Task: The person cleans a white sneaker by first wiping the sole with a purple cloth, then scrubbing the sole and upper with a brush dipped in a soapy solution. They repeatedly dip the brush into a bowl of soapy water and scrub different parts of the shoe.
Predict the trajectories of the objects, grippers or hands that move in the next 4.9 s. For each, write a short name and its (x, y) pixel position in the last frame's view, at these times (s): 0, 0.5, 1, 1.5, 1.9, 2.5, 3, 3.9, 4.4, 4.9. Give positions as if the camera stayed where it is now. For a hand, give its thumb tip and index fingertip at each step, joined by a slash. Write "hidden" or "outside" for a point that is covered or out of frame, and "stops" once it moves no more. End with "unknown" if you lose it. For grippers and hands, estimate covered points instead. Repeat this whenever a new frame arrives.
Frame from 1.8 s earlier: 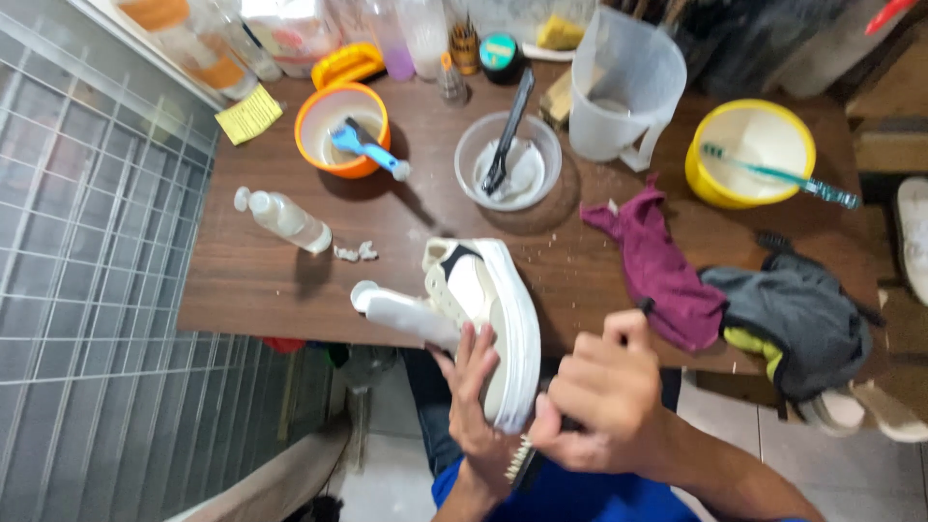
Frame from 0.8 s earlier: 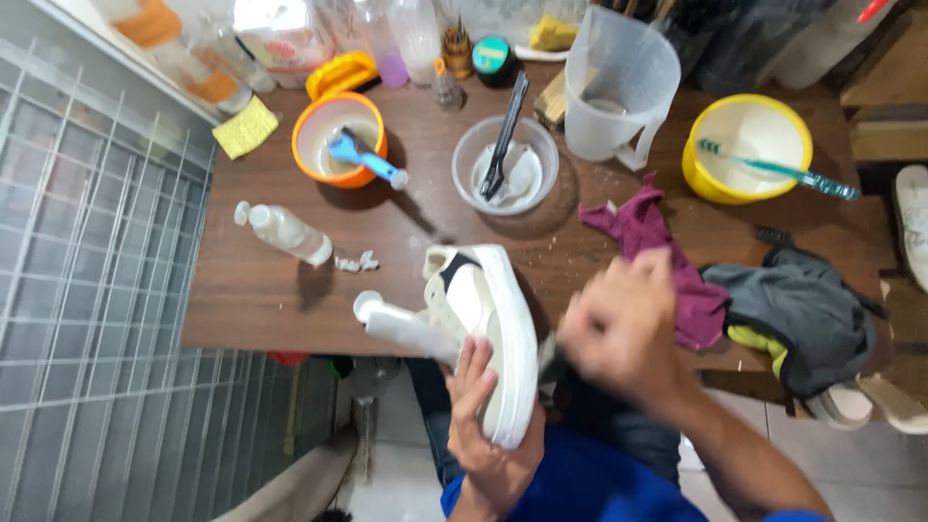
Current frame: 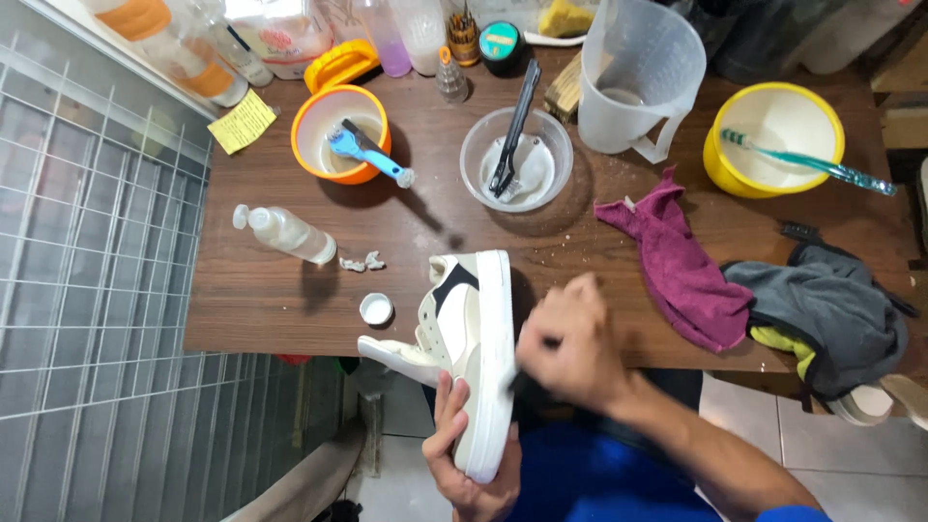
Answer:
white, beige and black sneaker: (473, 357) (478, 359) (486, 357) (493, 361) (494, 351) (481, 355) (467, 354) (483, 350) stops
black-handled scrub brush with pale bristles: (548, 345) (549, 331) (560, 329) (564, 303) (561, 295) (590, 203) (571, 161) (542, 315) (562, 305) (575, 273)
left hand: (516, 428)/(474, 421) (514, 427)/(473, 418) (513, 433)/(481, 418) (519, 442)/(487, 422) (520, 440)/(488, 421) (513, 428)/(461, 405) (491, 430)/(446, 396) (499, 427)/(465, 392) stops
right hand: (533, 310)/(549, 338) (532, 303)/(546, 331) (539, 308)/(559, 337) (540, 296)/(551, 321) (542, 288)/(561, 314) (574, 191)/(584, 214) (572, 155)/(562, 146) (517, 295)/(539, 322) (520, 297)/(550, 326) (542, 279)/(560, 308)

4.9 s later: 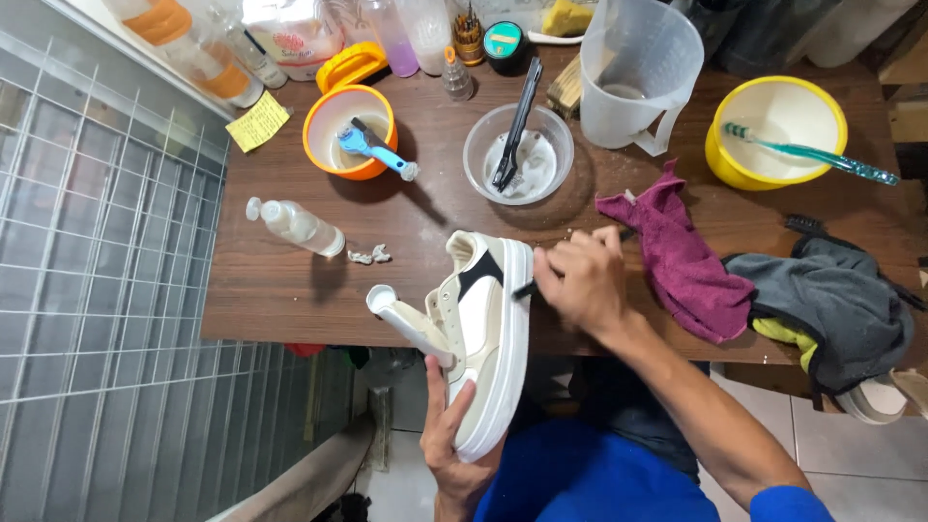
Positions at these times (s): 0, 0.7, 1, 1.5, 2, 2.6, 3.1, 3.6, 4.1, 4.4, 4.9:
white, beige and black sneaker: (484, 341) (470, 338) (464, 338) (467, 336) (478, 327) (465, 339) (462, 331) (466, 333) (480, 331) (479, 330) (468, 332)
black-handled scrub brush with pale bristles: (570, 265) (547, 303) (541, 301) (554, 259) (570, 224) (558, 246) (568, 238) (544, 276) (552, 283) (558, 266) (538, 297)
left hand: (501, 413)/(467, 384) (494, 408)/(452, 379) (490, 405)/(443, 373) (486, 404)/(443, 372) (485, 416)/(448, 373) (477, 407)/(438, 371) (481, 408)/(439, 375) (478, 406)/(443, 373) (477, 416)/(455, 376) (475, 419)/(455, 376) (469, 412)/(444, 376)
right hand: (537, 271)/(555, 300) (523, 279)/(546, 310) (526, 276)/(545, 306) (527, 246)/(543, 282) (539, 227)/(555, 257) (531, 236)/(547, 273) (534, 236)/(544, 268) (512, 262)/(533, 295) (526, 261)/(543, 291) (530, 254)/(547, 287) (526, 270)/(541, 295)

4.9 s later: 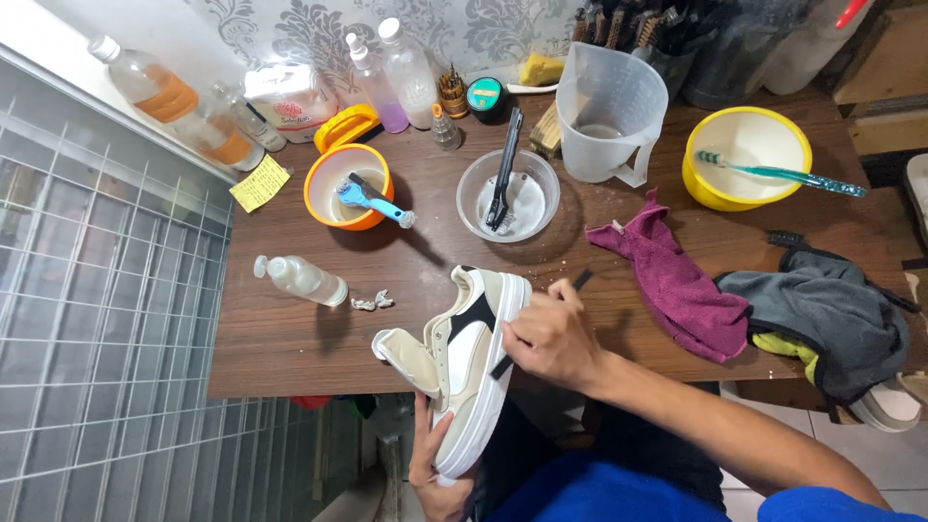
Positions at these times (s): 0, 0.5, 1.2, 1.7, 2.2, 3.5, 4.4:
white, beige and black sneaker: (473, 367) (465, 365) (468, 359) (463, 364) (471, 363) (478, 317) (452, 349)
black-handled scrub brush with pale bristles: (538, 328) (551, 309) (572, 261) (558, 279) (549, 288) (586, 318) (542, 192)
left hand: (479, 450)/(452, 414) (475, 443)/(441, 405) (476, 441)/(440, 404) (477, 438)/(440, 403) (474, 455)/(450, 405) (493, 385)/(436, 372) (510, 368)/(379, 358)
right hand: (525, 301)/(541, 325) (535, 282)/(549, 313) (542, 256)/(558, 289) (528, 274)/(540, 305) (520, 275)/(539, 306) (556, 301)/(539, 283) (542, 195)/(534, 189)

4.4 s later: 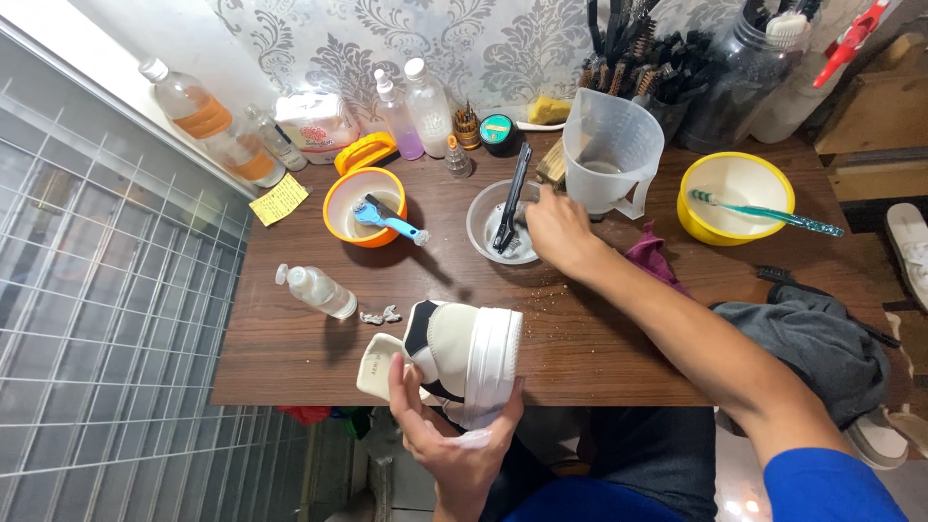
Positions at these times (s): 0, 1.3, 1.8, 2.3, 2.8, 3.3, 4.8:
white, beige and black sneaker: (464, 360) (573, 342) (572, 344) (576, 348) (576, 342) (573, 349) (567, 344)
black-handled scrub brush with pale bristles: (548, 220) (672, 338) (673, 328) (695, 278) (666, 329) (686, 317) (696, 280)
left hand: (518, 381)/(396, 365) (626, 366)/(573, 314) (619, 371)/(566, 318) (606, 377)/(555, 330) (614, 368)/(557, 323) (621, 395)/(549, 336) (606, 365)/(543, 316)
right hand: (549, 223)/(540, 218) (653, 320)/(659, 350) (658, 307)/(662, 343) (672, 260)/(688, 297) (635, 318)/(660, 348) (659, 304)/(678, 333) (642, 294)/(662, 311)

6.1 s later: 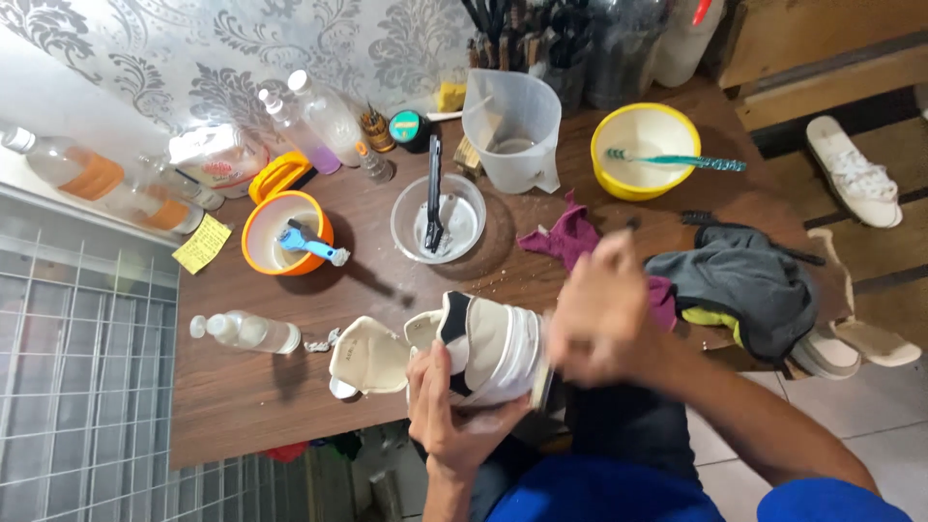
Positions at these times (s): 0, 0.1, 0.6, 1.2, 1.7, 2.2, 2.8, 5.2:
white, beige and black sneaker: (478, 351) (470, 351) (465, 386) (470, 400) (472, 396) (468, 409) (452, 416) (438, 426)
black-handled scrub brush with pale bristles: (580, 319) (584, 284) (563, 329) (584, 307) (555, 282) (550, 317) (540, 418) (525, 416)
left hand: (528, 391)/(436, 354) (524, 389)/(430, 361) (521, 413)/(398, 415) (508, 445)/(401, 464) (471, 460)/(414, 453) (413, 506)/(425, 464) (506, 465)/(392, 493) (457, 436)/(445, 443)
right hand: (562, 286)/(600, 267) (557, 284)/(589, 316) (528, 316)/(567, 342) (545, 330)/(588, 355) (517, 328)/(551, 349) (504, 327)/(542, 356) (538, 370)/(548, 353) (498, 376)/(532, 397)

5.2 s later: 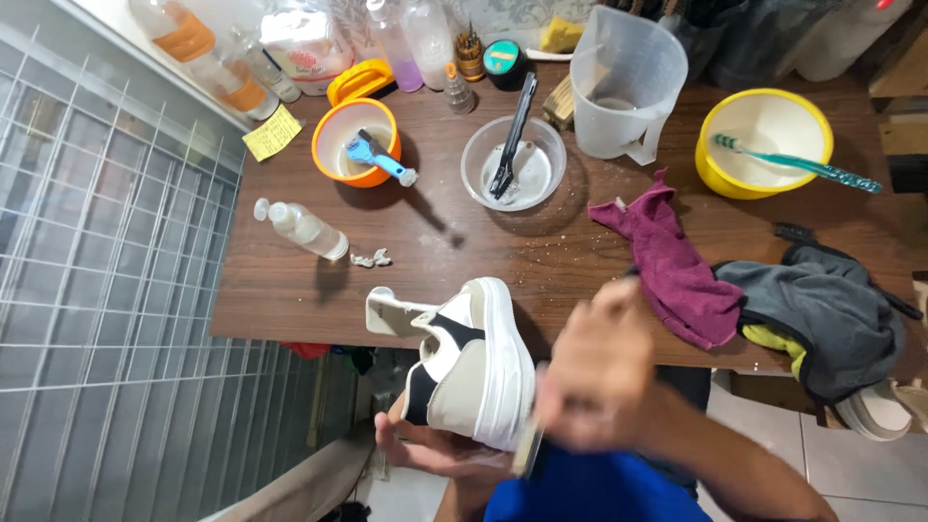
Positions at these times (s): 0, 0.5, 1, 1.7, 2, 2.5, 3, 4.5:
white, beige and black sneaker: (470, 364) (464, 371) (452, 408) (460, 396) (457, 402) (471, 383) (472, 371) (491, 360)
black-handled scrub brush with pale bristles: (573, 377) (564, 376) (543, 417) (555, 343) (544, 358) (570, 179) (563, 158) (569, 336)
left hand: (485, 378)/(474, 381) (521, 416)/(395, 435) (506, 449)/(392, 449) (507, 461)/(405, 449) (487, 455)/(401, 448) (478, 453)/(414, 421) (507, 424)/(420, 412) (519, 426)/(436, 398)
right hand: (555, 331)/(585, 360) (547, 330)/(578, 366) (519, 367)/(553, 403) (519, 341)/(546, 373) (509, 352)/(538, 384) (556, 178)/(564, 178) (570, 159)/(568, 172) (545, 328)/(566, 355)

